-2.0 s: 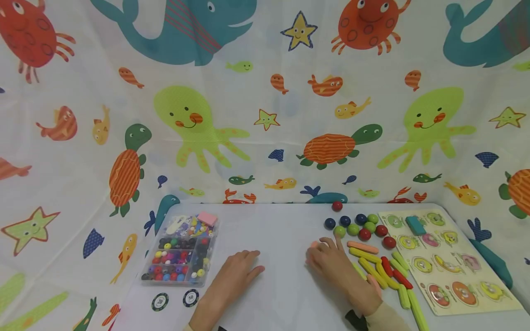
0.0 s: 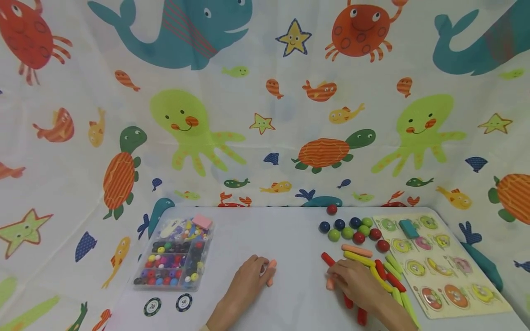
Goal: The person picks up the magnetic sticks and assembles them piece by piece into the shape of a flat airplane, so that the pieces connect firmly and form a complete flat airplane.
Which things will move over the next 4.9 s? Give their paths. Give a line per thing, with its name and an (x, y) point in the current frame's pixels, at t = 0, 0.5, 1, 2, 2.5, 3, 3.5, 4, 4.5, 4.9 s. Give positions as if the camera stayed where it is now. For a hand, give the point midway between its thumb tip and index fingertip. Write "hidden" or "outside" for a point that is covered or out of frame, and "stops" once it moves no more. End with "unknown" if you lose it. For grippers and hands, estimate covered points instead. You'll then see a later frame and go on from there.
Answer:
curved pink magnetic stick: (271, 272) (269, 273) (265, 274) (265, 274) (263, 275) (262, 276) (260, 295) (249, 294) stops
curved pink magnetic stick: (330, 279) (322, 277) (317, 274) (315, 271) (289, 263) (279, 264) (264, 271) (254, 266) stops
left hand: (268, 271) (266, 272) (263, 273) (262, 272) (261, 273) (260, 276) (262, 272) (249, 272) stops
right hand: (326, 281) (316, 283) (316, 281) (314, 278) (288, 269) (279, 269) (266, 271) (277, 264) (318, 260) (320, 264)

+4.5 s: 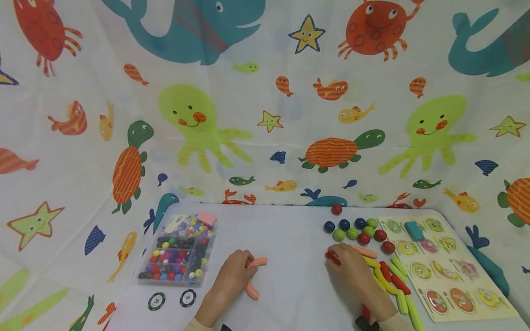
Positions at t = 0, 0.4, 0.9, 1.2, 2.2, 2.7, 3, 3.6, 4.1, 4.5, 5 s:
short red magnetic stick: (333, 258) (330, 259) (309, 257) (293, 257) (275, 261) (277, 260) (280, 259) (277, 258) stops
left hand: (251, 269) (250, 269) (250, 269) (250, 269) (250, 268) (250, 269) (250, 269) (250, 269) (251, 267) (252, 272) (255, 297)
right hand: (323, 260) (325, 263) (302, 260) (286, 260) (268, 264) (269, 264) (272, 264) (272, 261) (273, 264) (283, 268) (297, 309)

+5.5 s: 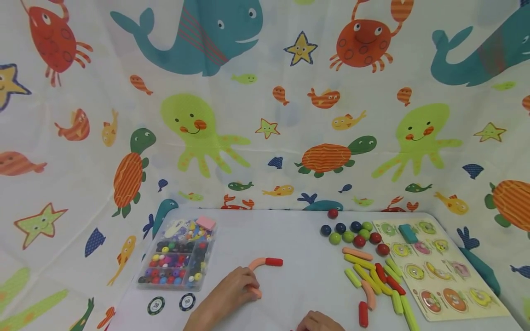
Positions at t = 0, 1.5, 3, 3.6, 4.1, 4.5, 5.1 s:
green magnetic ball: (335, 238) (335, 238) (335, 238) (335, 238) (333, 238) (333, 239) (313, 241)
left hand: (255, 297) (256, 293) (254, 289) (250, 276) (249, 271) (252, 265) (262, 261)
right hand: outside (267, 297) (302, 256) (336, 234) (330, 236) (328, 238) (308, 243)

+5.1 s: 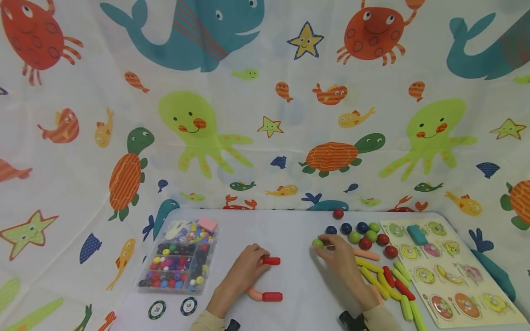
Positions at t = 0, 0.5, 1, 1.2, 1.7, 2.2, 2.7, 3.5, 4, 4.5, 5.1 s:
green magnetic ball: (318, 244) (289, 258) (286, 261) stops
dark blue magnetic ball: (331, 231) (331, 231) (331, 231) (331, 231) (331, 231) (332, 232) (326, 236) (293, 290) (288, 293) stops
left hand: (265, 264) (264, 263) (265, 263) (265, 263) (265, 269) (268, 284) (272, 302) (272, 301) (272, 300) (272, 301) (268, 301)
right hand: (312, 245) (283, 258) (280, 261) (285, 257) (326, 225) (324, 230) (320, 235) (287, 291) (281, 295) (284, 292) (325, 269)

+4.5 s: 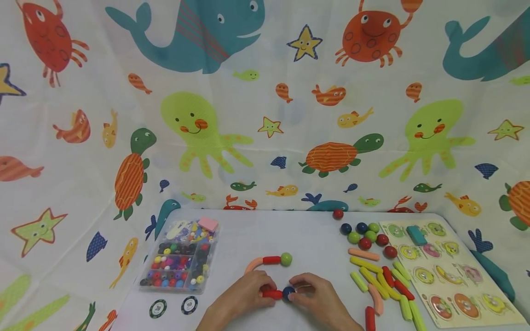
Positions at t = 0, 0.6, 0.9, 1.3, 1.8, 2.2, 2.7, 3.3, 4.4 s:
short red magnetic stick: (272, 294) (270, 294) (266, 295) (265, 296) (264, 297) (264, 296) (263, 296) (264, 298) (264, 301)
short lime green magnetic stick: (359, 281) (358, 279) (357, 279) (357, 277) (352, 272) (321, 246) (287, 240) (278, 247) (278, 250)
left hand: (272, 299) (268, 300) (264, 301) (263, 300) (258, 269) (260, 263) stops
right hand: (284, 291) (325, 269) (345, 268) (350, 278) (345, 273) (315, 247) (283, 235) (274, 242) (315, 230)

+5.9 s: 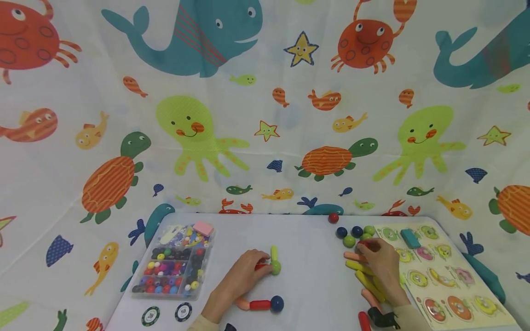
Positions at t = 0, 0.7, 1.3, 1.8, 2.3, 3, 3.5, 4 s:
red magnetic ball: (360, 248) (330, 232) (280, 235) (274, 240) stops
right hand: (359, 245) (327, 230) (275, 234) (271, 238) (283, 237) (363, 253) (371, 295) (366, 305)

